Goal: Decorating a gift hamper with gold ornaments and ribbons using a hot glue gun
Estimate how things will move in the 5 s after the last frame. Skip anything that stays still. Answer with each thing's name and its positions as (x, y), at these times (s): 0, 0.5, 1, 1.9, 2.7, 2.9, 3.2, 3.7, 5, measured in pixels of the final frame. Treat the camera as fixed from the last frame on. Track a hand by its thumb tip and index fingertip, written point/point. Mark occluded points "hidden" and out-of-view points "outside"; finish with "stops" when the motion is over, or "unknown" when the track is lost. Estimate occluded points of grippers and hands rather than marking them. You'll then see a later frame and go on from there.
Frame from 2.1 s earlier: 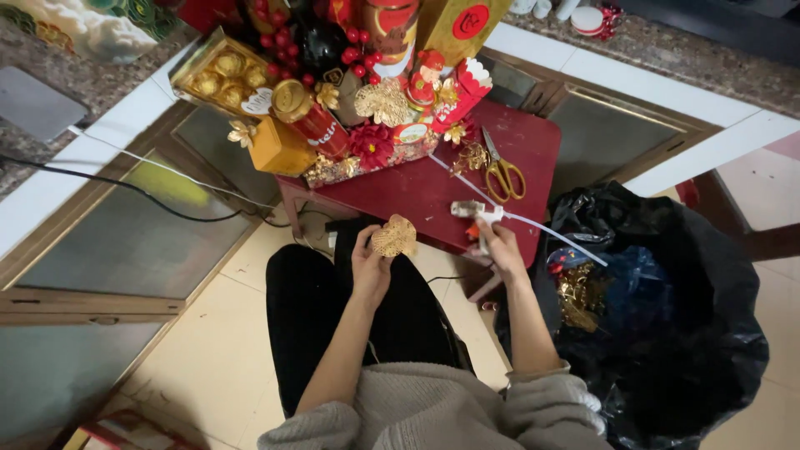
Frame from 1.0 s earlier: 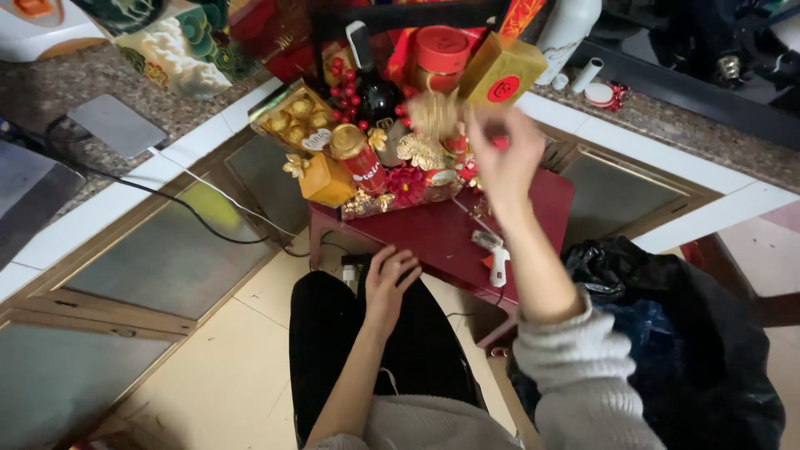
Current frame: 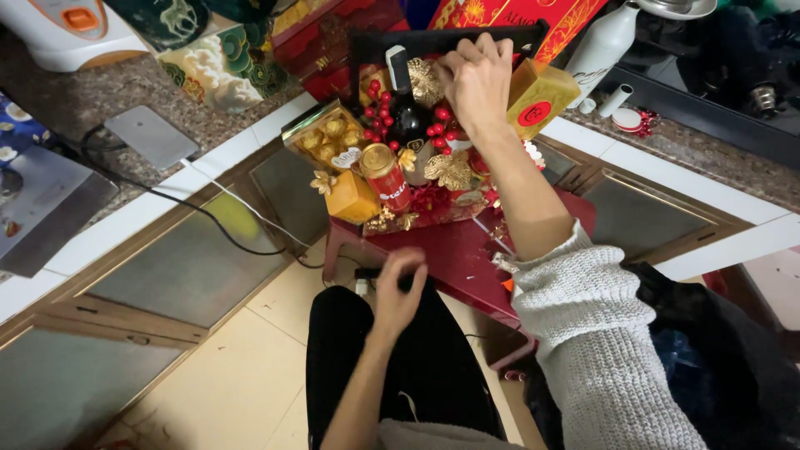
left hand: (424, 268)/(422, 256) (415, 110)/(419, 88) (426, 86)/(423, 74) (416, 89)/(416, 79) (417, 74)/(415, 75) (417, 78)/(416, 78) (415, 83)/(413, 86) (421, 95)/(422, 95) (423, 80)/(418, 85)
right hand: (443, 63)/(446, 59) (441, 65)/(446, 63) (439, 65)/(443, 63) (582, 224)/(575, 225) (573, 235)/(563, 245) (571, 236)/(562, 244) (571, 238)/(561, 245) (563, 243)/(555, 250) (550, 244)/(543, 250)

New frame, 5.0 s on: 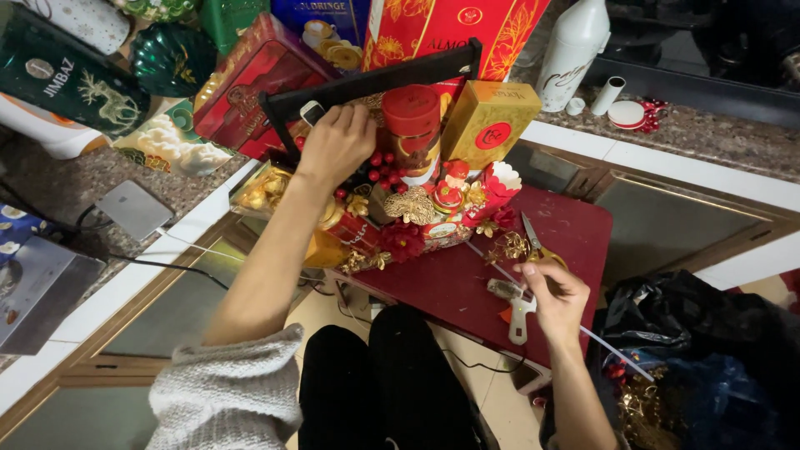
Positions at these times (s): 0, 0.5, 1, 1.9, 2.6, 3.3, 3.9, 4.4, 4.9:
gold filigree leaf ornament: (369, 105) (369, 102) (368, 100) (349, 114) (363, 108) (358, 108) (360, 107) (372, 111) (372, 111)
left hand: (363, 117)/(361, 122) (363, 115)/(363, 115) (360, 114)/(360, 116) (376, 331)/(372, 320) (375, 331)/(374, 324) (373, 331)/(372, 324) (376, 330)/(373, 323) (370, 329)/(365, 328) (398, 308)/(392, 295)
right hand: (527, 267)/(520, 274) (529, 266)/(520, 273) (532, 271)/(522, 279) (454, 216)/(452, 206) (382, 109)/(375, 98) (372, 107)/(374, 102) (376, 118)/(371, 109) (478, 344)/(469, 350) (418, 394)/(412, 389)

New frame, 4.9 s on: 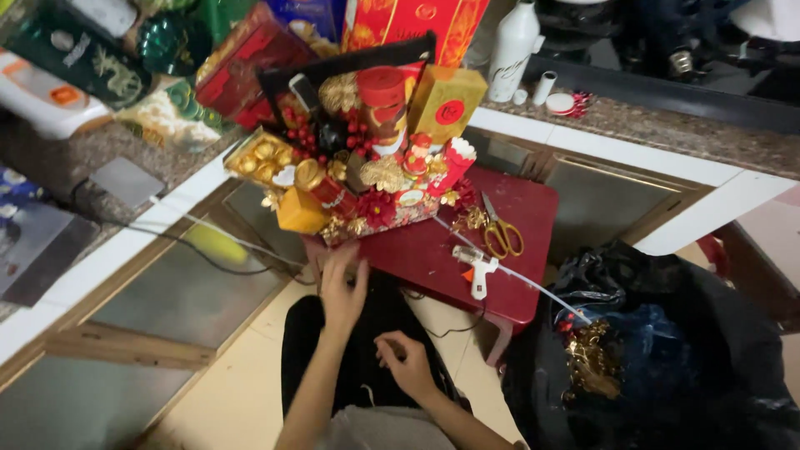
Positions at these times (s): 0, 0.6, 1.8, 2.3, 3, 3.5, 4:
gold flower sprig: hidden hidden hidden hidden (581, 339) (664, 354) (641, 314)
left hand: (364, 266)/(358, 253) (302, 135)/(269, 96) (454, 309)/(446, 290) (461, 308)/(456, 292) (466, 305)/(464, 293) (464, 301)/(462, 291) (460, 298)/(459, 288)
right hand: (382, 348)/(377, 344) (392, 345)/(386, 343) (566, 353)/(558, 345) (659, 373)/(680, 371) (586, 326)/(592, 325) (690, 372)/(689, 369) (639, 342)/(638, 339)

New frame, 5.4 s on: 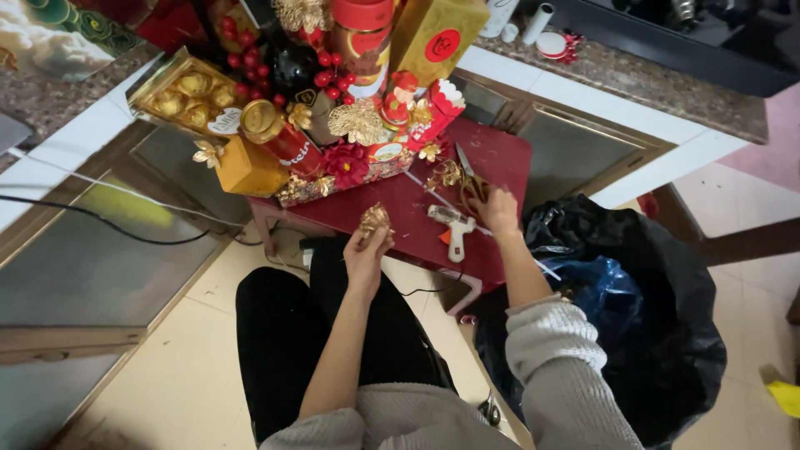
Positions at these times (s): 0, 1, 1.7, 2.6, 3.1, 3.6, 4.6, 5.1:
yellow-handled scissors: (471, 183) (411, 278) (415, 279) (412, 275) (414, 271) (417, 267) stops
left hand: (385, 229)/(378, 232) (382, 221)/(373, 219) (386, 224)/(375, 215) (389, 217)/(376, 207) (386, 217)/(371, 206) (388, 221)/(375, 206) (382, 222)/(363, 207) (380, 222)/(362, 206)
right hand: (470, 203)/(487, 193) (418, 269)/(402, 288) (425, 255)/(408, 290) (400, 276)/(409, 295) (404, 266)/(409, 290) (403, 265)/(414, 286) (415, 269)/(420, 279) (417, 269)/(417, 284)

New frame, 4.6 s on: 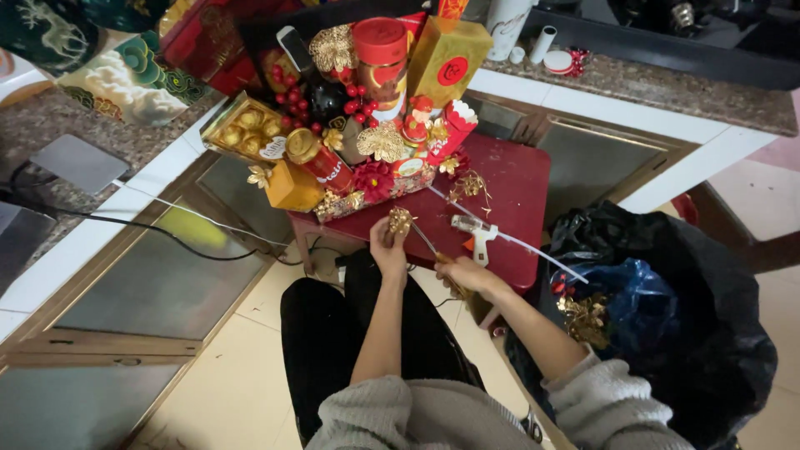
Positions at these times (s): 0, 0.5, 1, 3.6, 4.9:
yellow-handled scissors: (442, 261) (440, 266) (432, 268) (466, 251) (471, 261)
gold flower sprig: (399, 221) (409, 221) (392, 222) (439, 200) (400, 211)
left hand: (405, 229)/(387, 215) (402, 229)/(386, 215) (415, 216)/(392, 208) (275, 296)/(263, 285) (394, 233)/(390, 208)
right hand: (436, 269)/(441, 279) (438, 269)/(439, 284) (429, 288)/(441, 281) (465, 256)/(456, 273) (474, 281)/(464, 293)

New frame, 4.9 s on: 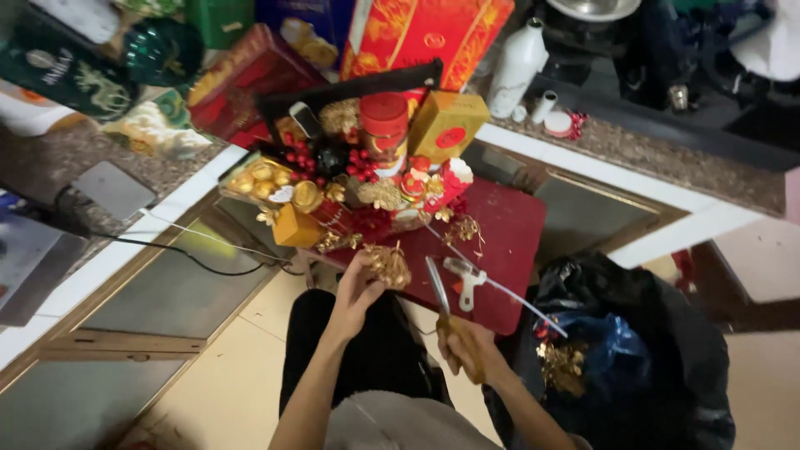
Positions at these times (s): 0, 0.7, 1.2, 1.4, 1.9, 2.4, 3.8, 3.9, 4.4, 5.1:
yellow-handled scissors: (448, 319) (424, 324) (438, 318) (431, 308) (449, 304) (510, 255) (510, 265) stops
gold flower sprig: (389, 266) (380, 257) (404, 261) (410, 257) (393, 263) (401, 265) (411, 269) (406, 265) (406, 275) (406, 286)
left hand: (381, 286)/(380, 263) (387, 274)/(376, 251) (402, 268)/(403, 262) (412, 266)/(410, 256) (394, 267)/(395, 257) (421, 274)/(410, 264) (369, 269)/(370, 266) (372, 268)/(374, 264) (382, 275)/(386, 271) (380, 277)/(383, 276)
right hand: (448, 338)/(441, 345) (419, 343)/(424, 347) (434, 332)/(443, 346) (427, 315)/(434, 328) (437, 311)/(455, 315) (509, 264)/(513, 258) (421, 275)/(422, 272) (414, 277)/(421, 270) (388, 288)/(397, 257) (384, 293)/(389, 272)

